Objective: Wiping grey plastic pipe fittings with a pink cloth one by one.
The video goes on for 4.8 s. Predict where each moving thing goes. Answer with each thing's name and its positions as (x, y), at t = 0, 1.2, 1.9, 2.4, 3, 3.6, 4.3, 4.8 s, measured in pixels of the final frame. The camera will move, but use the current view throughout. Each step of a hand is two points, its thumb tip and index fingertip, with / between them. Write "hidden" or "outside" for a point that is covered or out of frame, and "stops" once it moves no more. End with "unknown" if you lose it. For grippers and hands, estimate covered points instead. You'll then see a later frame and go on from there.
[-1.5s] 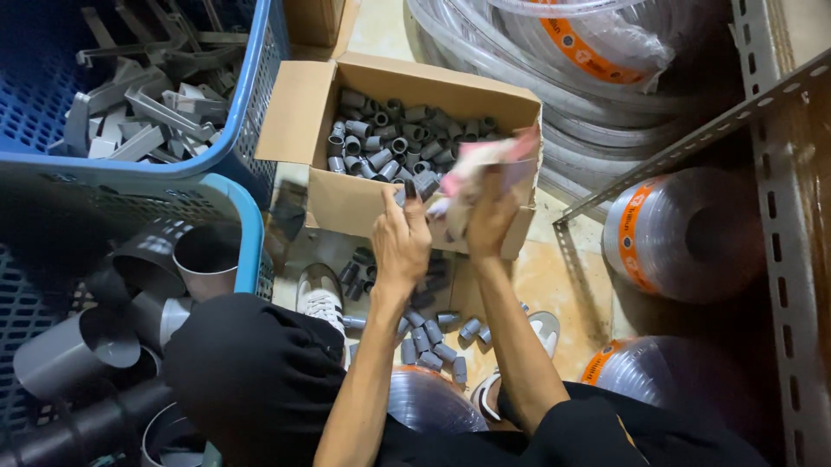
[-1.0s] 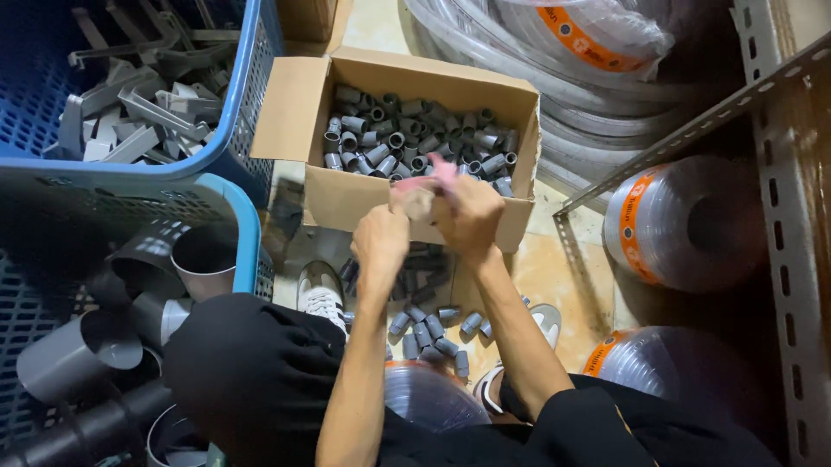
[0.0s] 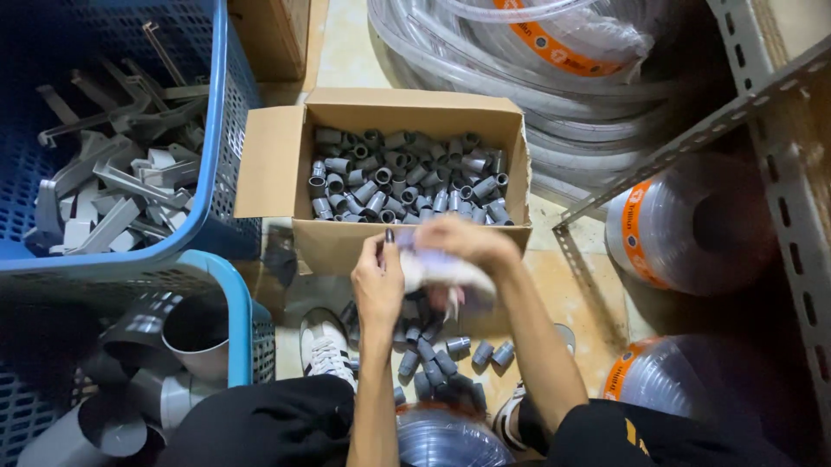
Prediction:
pink and lilac cloth: (439, 270) (406, 192) (446, 194) (435, 213) (412, 214) (398, 225) (463, 227) (404, 240)
grey plastic pipe fitting: hidden hidden (426, 228) (400, 268) (374, 260) (365, 265) (432, 276) (385, 269)
grey plastic pipe fitting: hidden hidden hidden (427, 229) hidden hidden (458, 248) (424, 271)
left hand: (392, 246)/(394, 240) (390, 243)/(397, 239) (432, 235)/(421, 221) (425, 251)/(409, 254) (388, 238)/(386, 227) (388, 234)/(378, 240) (460, 255)/(446, 222) (403, 245)/(405, 234)
right hand: (422, 243)/(418, 250) (414, 197)/(411, 188) (439, 212)/(453, 198) (434, 204)/(449, 206) (405, 231)/(407, 194) (409, 243)/(408, 234) (472, 219)/(458, 234) (432, 215)/(408, 210)

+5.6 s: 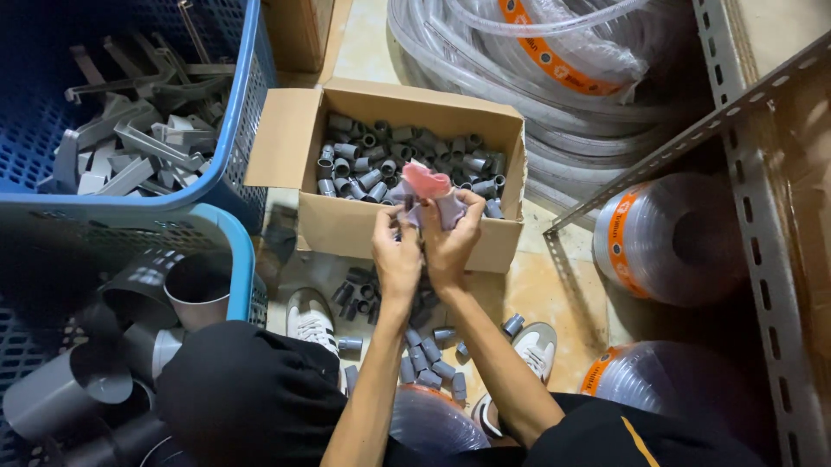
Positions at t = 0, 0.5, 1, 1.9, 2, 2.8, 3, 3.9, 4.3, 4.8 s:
pink and lilac cloth: (426, 192) (410, 235) (418, 250) (392, 215) (394, 215) (415, 237) (407, 223) (412, 198) (459, 197) (443, 217)
left hand: (407, 213)/(408, 209) (377, 208)/(384, 232) (405, 226)/(388, 220) (376, 207)/(369, 194) (397, 213)/(391, 193) (399, 211)/(414, 213) (386, 205)/(402, 209) (407, 214)/(398, 195) (425, 218)/(436, 206) (425, 236)/(416, 236)
right hand: (420, 201)/(442, 200) (421, 235)/(406, 227) (404, 225)/(405, 233) (424, 236)/(409, 188) (408, 214)/(390, 181) (421, 203)/(413, 233) (397, 220)/(393, 232) (417, 206)/(404, 216) (450, 188)/(456, 198) (449, 186)/(435, 200)

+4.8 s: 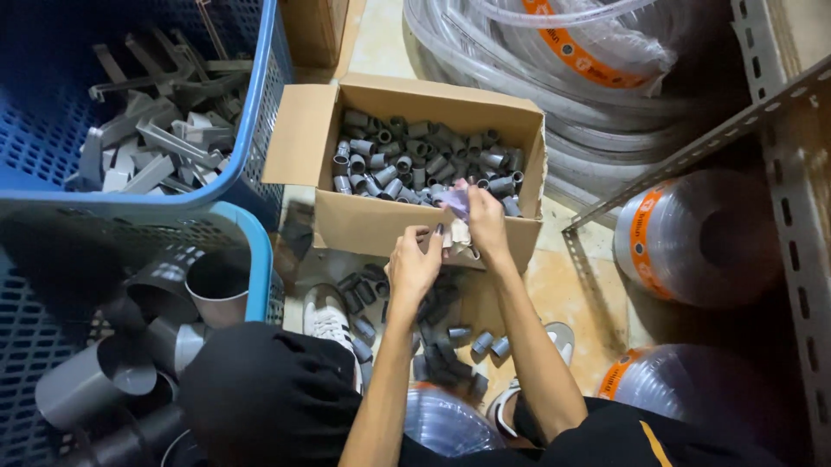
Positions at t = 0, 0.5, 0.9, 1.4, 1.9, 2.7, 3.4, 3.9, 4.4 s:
pink and lilac cloth: (456, 214) (483, 188) (431, 197) (449, 236) (518, 161) (454, 227) (438, 220) (465, 200) (449, 231)
grey plastic pipe fitting: hidden hidden hidden (438, 193) (421, 197) hidden hidden (447, 224) hidden
left hand: (438, 234)/(428, 233) (432, 216)/(429, 217) (432, 214)/(430, 211) (421, 203)/(438, 202) (412, 206)/(414, 213) (429, 222)/(438, 187) (414, 216)/(422, 257) (449, 227)/(441, 223) (440, 242)/(435, 239)
right hand: (463, 182)/(448, 196) (475, 173)/(480, 160) (434, 208)/(443, 195) (432, 220)/(439, 205) (552, 172)/(522, 145) (444, 191)/(438, 206) (431, 234)/(436, 207) (456, 202)/(448, 189) (436, 231)/(427, 218)

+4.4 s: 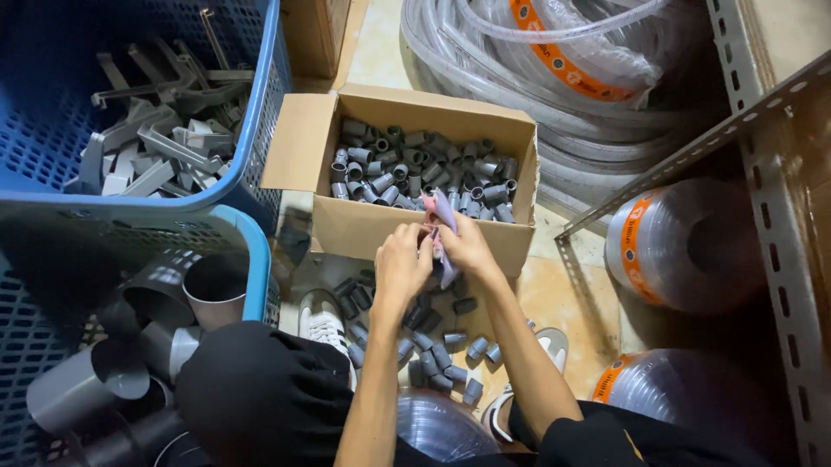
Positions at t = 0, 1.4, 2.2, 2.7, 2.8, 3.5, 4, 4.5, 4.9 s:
pink and lilac cloth: (440, 231) (457, 216) (435, 221) (446, 252) (438, 246) (426, 254) (441, 242) (419, 234) (437, 226)
grey plastic pipe fitting: hidden (402, 190) (407, 218) (407, 218) (407, 218) (407, 217) (406, 221) stops
left hand: (431, 241)/(426, 238) (397, 203)/(398, 190) (432, 228)/(433, 209) (429, 224)/(429, 211) (427, 212)/(429, 194) (425, 217)/(409, 191) (417, 228)/(433, 236) (408, 223)/(414, 231) (418, 222)/(417, 213)
right hand: (428, 231)/(420, 218) (436, 191)/(439, 171) (477, 194)/(442, 169) (427, 223)/(424, 220) (418, 230)/(421, 211) (425, 233)/(415, 210) (440, 221)/(434, 227) (422, 218)/(425, 222) (429, 218)/(441, 191)

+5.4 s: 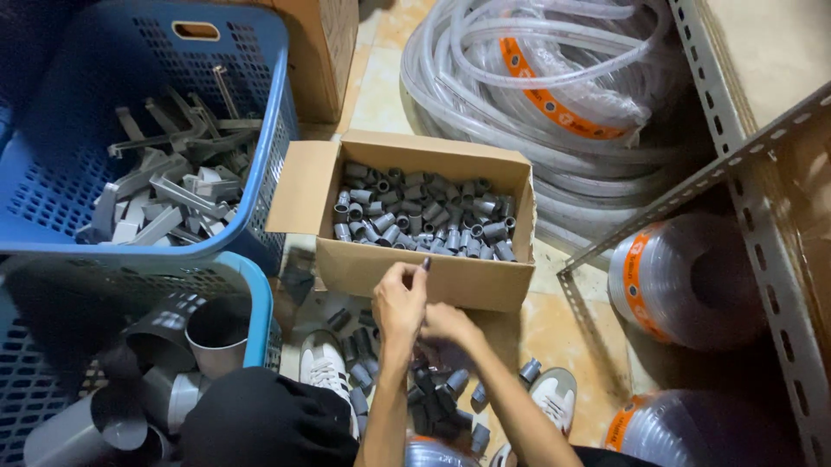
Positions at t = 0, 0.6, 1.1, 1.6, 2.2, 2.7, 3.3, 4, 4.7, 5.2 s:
pink and lilac cloth: (439, 345) (465, 245) (475, 251) (431, 285) (412, 285) (420, 301) (423, 291) (432, 291) (458, 286) (402, 279)
grey plastic pipe fitting: hidden hidden hidden (409, 260) hidden hidden hidden hidden (398, 277) (375, 264)
left hand: (420, 273)/(420, 275) (408, 270)/(411, 275) (409, 266)/(419, 274) (400, 260)/(407, 259) (393, 272)/(404, 262) (397, 273)/(370, 247) (404, 270)/(413, 262) (409, 271)/(429, 266) (382, 262)/(402, 265) (392, 267)/(375, 246)
right hand: (418, 331)/(425, 323) (473, 246)/(472, 231) (471, 254)/(475, 254) (429, 264)/(420, 258) (445, 278)/(417, 273) (420, 284)/(410, 264) (424, 286)/(413, 247) (452, 264)/(444, 230) (481, 227)/(446, 254) (411, 269)/(404, 234)

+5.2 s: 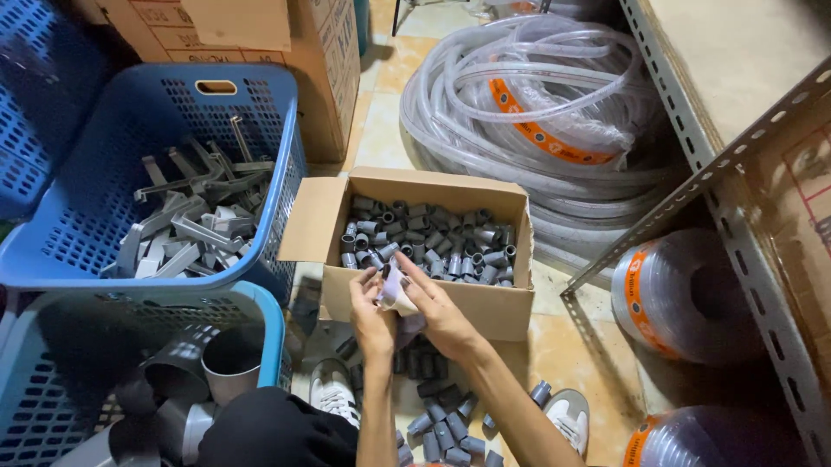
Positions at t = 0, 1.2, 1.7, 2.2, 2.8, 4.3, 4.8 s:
pink and lilac cloth: (399, 296) (399, 276) (472, 254) (475, 263) (466, 241) (424, 312) (424, 298)
grey plastic pipe fitting: (374, 285) hidden (418, 300) hidden hidden hidden hidden
left hand: (390, 287)/(373, 269) (381, 290)/(389, 299) (412, 296)/(411, 302) (418, 295)/(411, 299) (410, 290)/(412, 279) (420, 309)/(406, 273) (419, 305)/(406, 300)
right hand: (406, 286)/(398, 255) (420, 269)/(409, 288) (470, 251)/(475, 248) (481, 260)/(489, 256) (460, 242)/(469, 230) (414, 290)/(412, 285) (428, 276)/(416, 277)

